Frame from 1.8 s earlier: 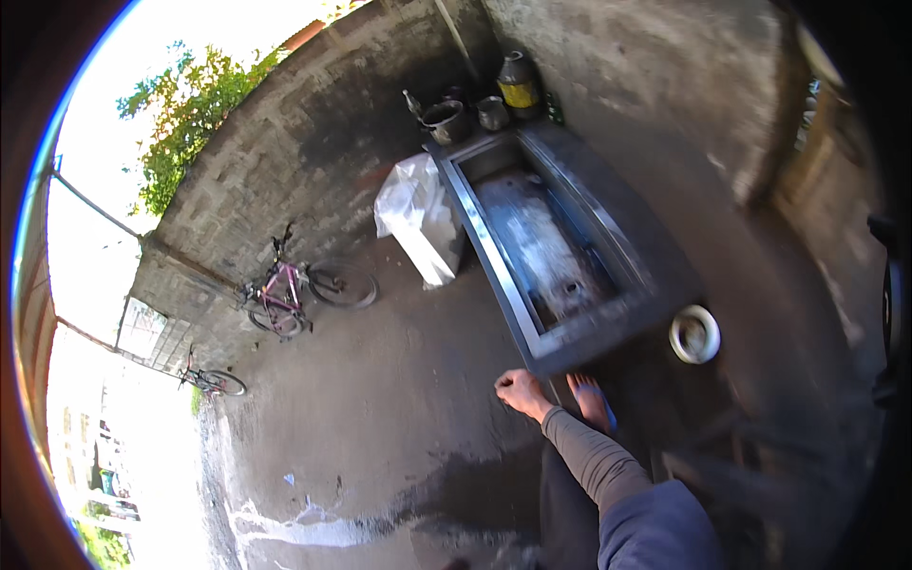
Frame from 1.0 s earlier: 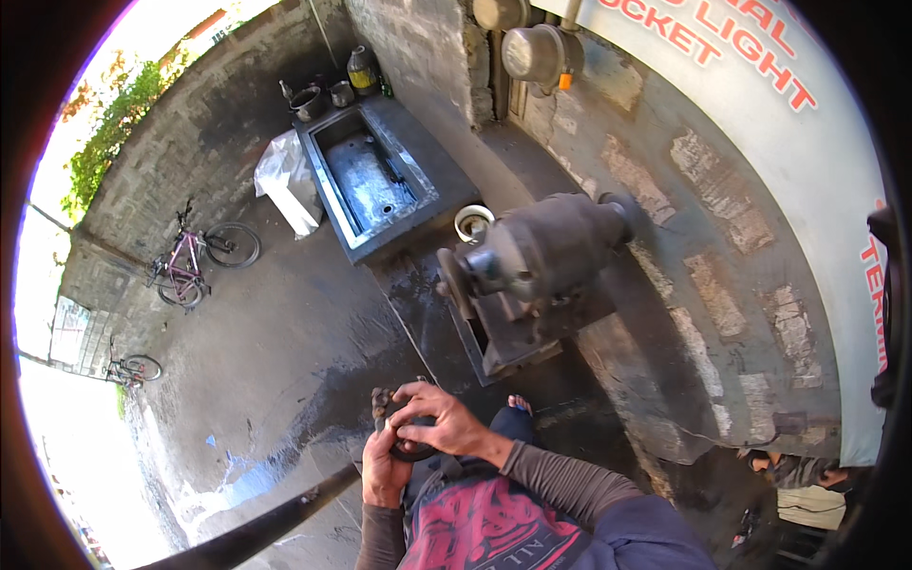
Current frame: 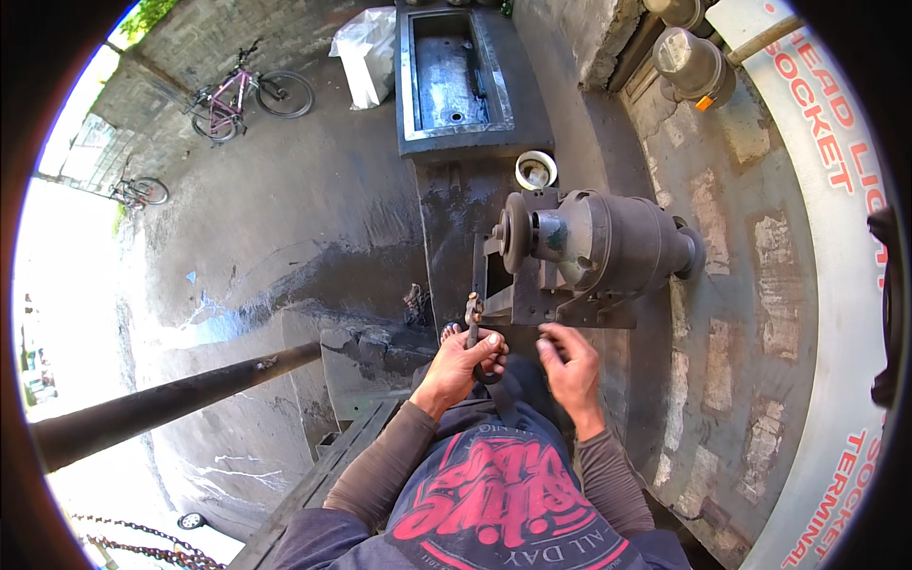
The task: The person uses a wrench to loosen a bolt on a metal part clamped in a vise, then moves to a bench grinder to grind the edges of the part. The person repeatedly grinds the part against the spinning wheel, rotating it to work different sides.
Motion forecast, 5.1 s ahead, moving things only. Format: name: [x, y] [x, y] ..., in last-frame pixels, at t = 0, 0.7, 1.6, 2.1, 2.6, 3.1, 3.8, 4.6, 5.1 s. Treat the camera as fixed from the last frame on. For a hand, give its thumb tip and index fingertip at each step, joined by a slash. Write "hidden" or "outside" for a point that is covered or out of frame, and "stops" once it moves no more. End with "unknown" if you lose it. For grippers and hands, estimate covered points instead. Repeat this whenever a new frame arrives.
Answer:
black battery cable with metal terminal: [473, 325] [474, 307] [487, 280] [488, 275] [487, 275] [485, 281] [486, 274] [488, 278] [490, 282]
small metal bolt: hidden [512, 330] [519, 284] [521, 280] [520, 281] [518, 292] [518, 280] stops
left hand: [494, 335]/[502, 343] [495, 322]/[503, 326] [509, 284]/[519, 289] [511, 283]/[520, 285] [511, 280]/[520, 284] [510, 294]/[517, 295] [511, 284]/[518, 286] stops
right hand: [548, 342]/[552, 324] [523, 336]/[521, 324] [525, 287]/[524, 284] [524, 284]/[525, 282] [525, 283]/[528, 279] [524, 292]/[527, 282] [525, 284]/[528, 280] stops

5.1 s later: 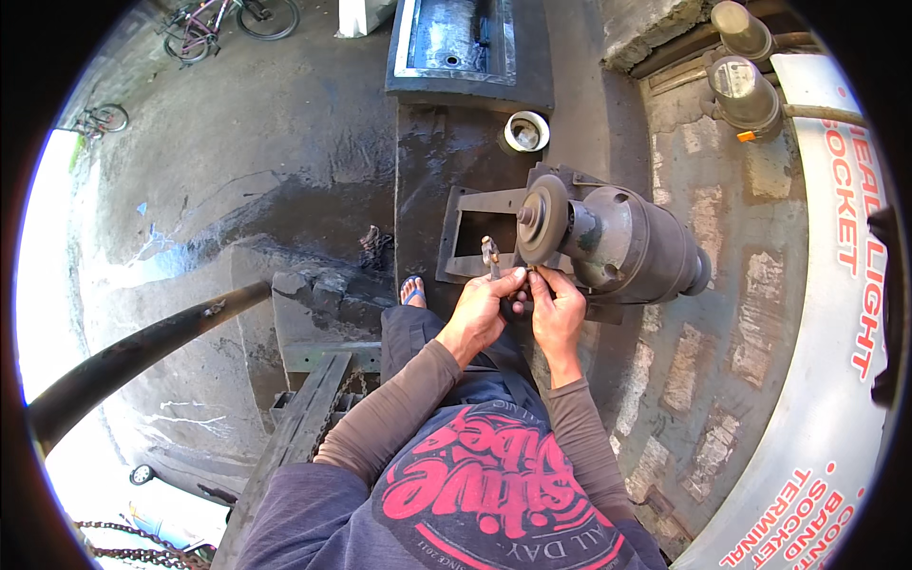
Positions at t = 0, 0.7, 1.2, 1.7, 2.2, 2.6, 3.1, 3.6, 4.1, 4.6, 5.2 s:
black battery cable with metal terminal: [493, 262] [487, 257] [490, 255] [493, 258] [502, 257] [503, 255] [500, 278] [482, 285] [482, 281] [473, 281] [488, 264]
small metal bolt: [529, 269] [526, 273] [527, 265] [524, 276] [526, 267] [524, 266] [521, 295] [516, 303] [510, 311] [517, 310] [523, 283]
left hand: [517, 272]/[526, 274] [516, 275]/[524, 277] [518, 266]/[527, 268] [518, 275]/[526, 279] [518, 264]/[526, 271] [516, 261]/[525, 269] [510, 293]/[527, 300] [486, 312]/[514, 295] [499, 310]/[519, 301] [502, 303]/[509, 304] [516, 281]/[521, 291]
right hand: [534, 273]/[534, 267] [533, 280]/[533, 271] [533, 271]/[532, 267] [534, 281]/[537, 270] [532, 272]/[527, 268] [530, 272]/[527, 270] [528, 301]/[529, 290] [530, 324]/[524, 314] [520, 319]/[522, 310] [530, 313]/[527, 313] [528, 292]/[526, 288]

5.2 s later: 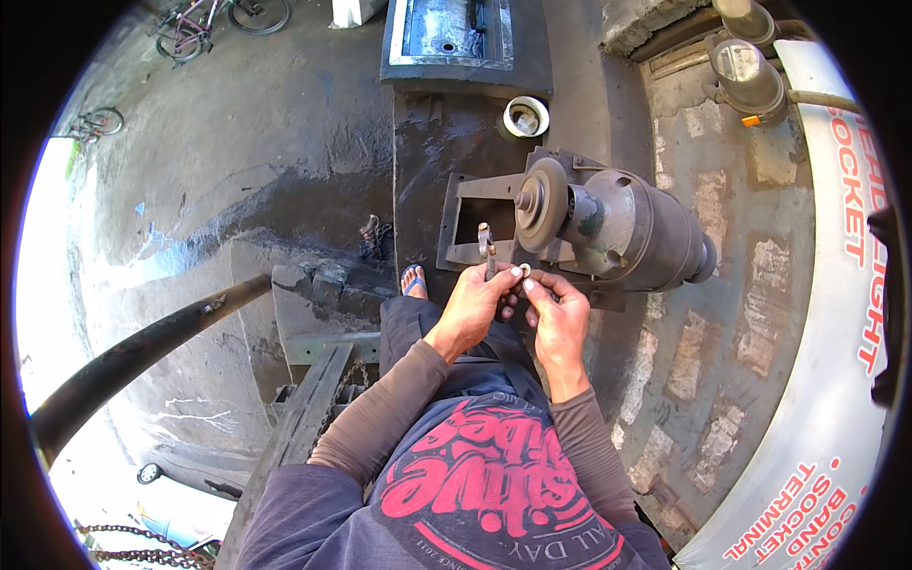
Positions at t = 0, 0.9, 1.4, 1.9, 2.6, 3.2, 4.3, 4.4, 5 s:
small metal bolt: [523, 271] [529, 265] [532, 254] [526, 254] [527, 254] [529, 273] [524, 278] [525, 276] [530, 261]
left hand: [517, 268]/[522, 279] [517, 263]/[517, 274] [520, 250]/[527, 260] [515, 255]/[521, 260] [516, 251]/[522, 261] [517, 265]/[520, 280] [519, 269]/[518, 276] [518, 273]/[516, 280] [520, 256]/[521, 266]
right hand: [528, 280]/[526, 275] [538, 266]/[535, 267] [538, 254]/[536, 253] [535, 255]/[533, 254] [537, 255]/[536, 251] [534, 286]/[538, 277] [534, 278]/[533, 276] [533, 281]/[532, 279] [534, 265]/[534, 265]

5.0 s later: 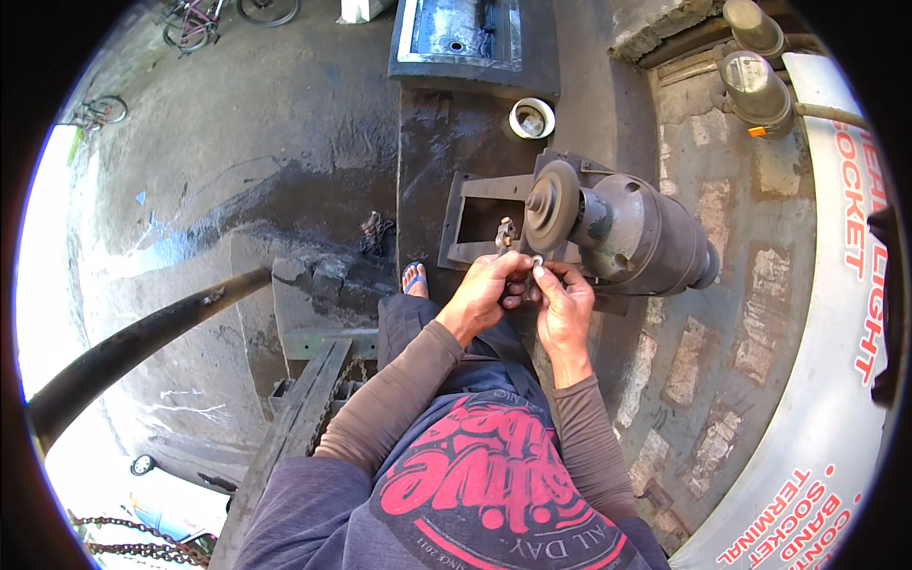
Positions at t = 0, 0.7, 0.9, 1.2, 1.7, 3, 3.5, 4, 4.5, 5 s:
black battery cable with metal terminal: [504, 238] [508, 240] [502, 239] [501, 241] [492, 240] [496, 346] [567, 527] [574, 557] outside outside
left hand: [527, 257]/[528, 267] [530, 256]/[533, 265] [525, 257]/[522, 269] [529, 252]/[534, 262] [510, 258]/[524, 262] [492, 372]/[500, 373] [552, 529]/[546, 532] [570, 561]/[562, 561] outside outside
right hand: [541, 266]/[541, 266] [543, 265]/[542, 263] [543, 266]/[542, 265] [547, 255]/[547, 252] [545, 258]/[543, 254] [540, 381]/[537, 375] [550, 535]/[556, 533] outside/[563, 568] outside outside

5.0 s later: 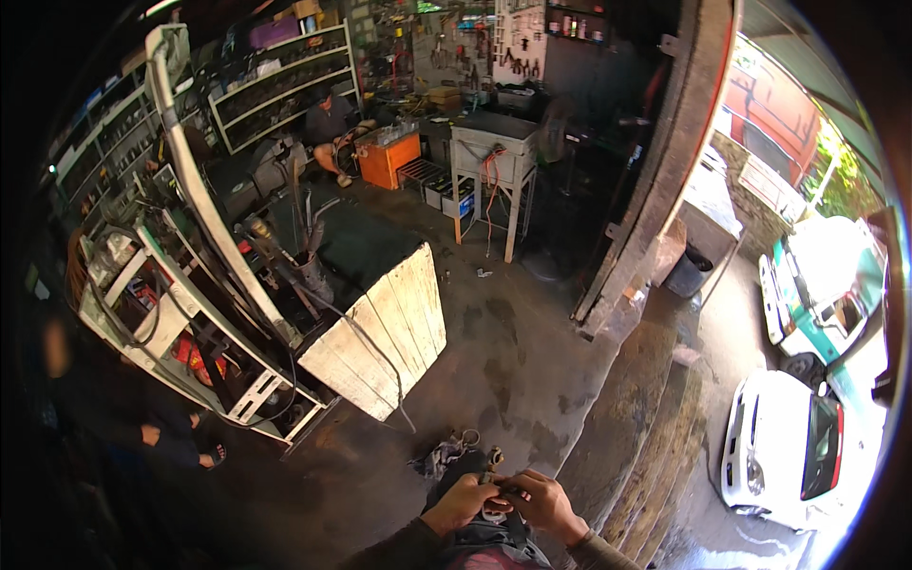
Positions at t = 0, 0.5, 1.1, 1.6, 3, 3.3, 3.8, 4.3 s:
black battery cable with metal terminal: [492, 467] [523, 272] [437, 175] [377, 154] [284, 198] [290, 203] [301, 184] [301, 184]
steel vise handle: hidden hidden [299, 157] [299, 157] [299, 157] [299, 157] [299, 157] [292, 123]
left hand: [497, 490]/[512, 487] [533, 287]/[538, 294] [449, 179]/[455, 181] [387, 155]/[391, 157] [292, 203]/[295, 209] [296, 209]/[292, 215] [293, 195]/[287, 199] [275, 147]/[273, 162]
right hand: [507, 496]/[503, 482] [538, 286]/[538, 281] [453, 175]/[449, 172] [389, 149]/[387, 147] [322, 160]/[323, 163] [330, 165]/[332, 166] [301, 160]/[302, 169] [278, 119]/[285, 121]

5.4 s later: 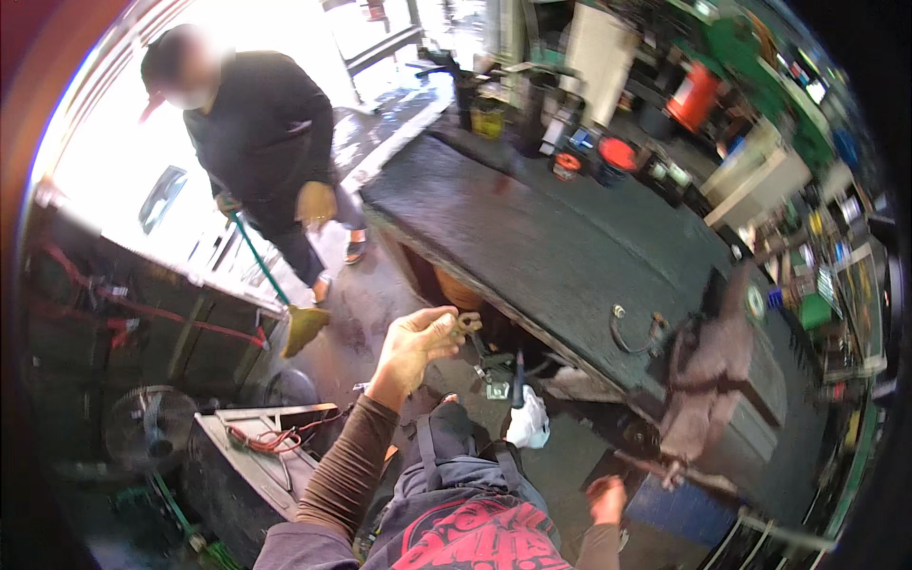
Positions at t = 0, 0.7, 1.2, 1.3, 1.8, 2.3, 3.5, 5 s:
brass battery terminal clamp: [466, 325] [340, 215] [321, 134] [321, 132] [306, 142] [312, 91] outside outside
left hand: [449, 318]/[457, 312] [343, 217]/[345, 215] [328, 147]/[323, 140] [325, 147]/[321, 139] [305, 148]/[312, 151] [308, 94]/[308, 96] outside/[430, 0] [464, 0]/[466, 2]
right hand: [613, 475]/[605, 478] [422, 315]/[422, 317] [380, 219]/[380, 221] [369, 203]/[371, 206] [347, 158]/[352, 163] [374, 116]/[378, 121] outside [480, 7]/[483, 6]

